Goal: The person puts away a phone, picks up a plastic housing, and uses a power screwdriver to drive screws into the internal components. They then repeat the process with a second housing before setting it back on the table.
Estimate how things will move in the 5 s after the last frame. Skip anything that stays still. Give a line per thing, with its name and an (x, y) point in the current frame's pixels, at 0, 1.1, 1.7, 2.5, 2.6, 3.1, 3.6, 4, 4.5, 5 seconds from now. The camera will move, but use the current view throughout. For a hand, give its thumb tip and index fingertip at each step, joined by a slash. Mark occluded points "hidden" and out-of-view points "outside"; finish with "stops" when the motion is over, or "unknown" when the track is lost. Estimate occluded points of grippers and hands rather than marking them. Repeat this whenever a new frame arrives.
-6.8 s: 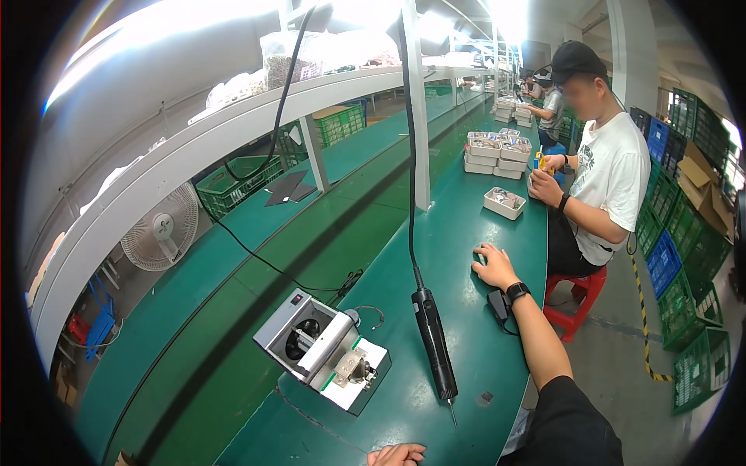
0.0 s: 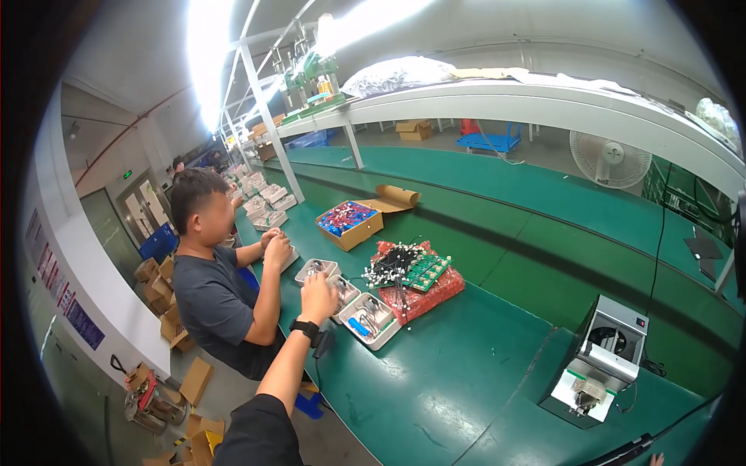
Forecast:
white plastic housing with blue battery and circuit board: (343, 297) (357, 337) (398, 389) stops
left hand: (333, 288)/(330, 276) (352, 337)/(330, 321) (405, 332)/(379, 321) (392, 336)/(376, 337) (387, 319)/(375, 321) (408, 297)/(398, 299) (396, 295)/(390, 294) (397, 293)/(393, 293) (399, 239)/(391, 241) (359, 271)/(357, 269)

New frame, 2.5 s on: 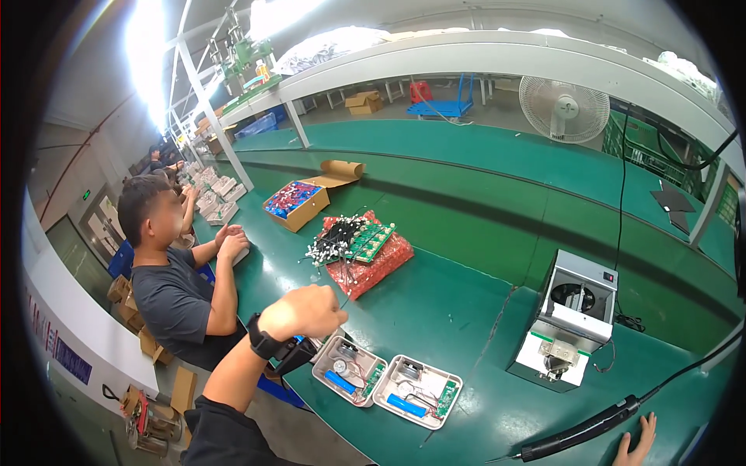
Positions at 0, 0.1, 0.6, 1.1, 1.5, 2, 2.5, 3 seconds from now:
left hand: (340, 315)/(326, 319) (331, 298)/(321, 302) (354, 272)/(344, 276) (343, 272)/(336, 272) (343, 270)/(339, 271) (338, 214)/(331, 217) (309, 253)/(308, 251) (315, 259)/(313, 256)

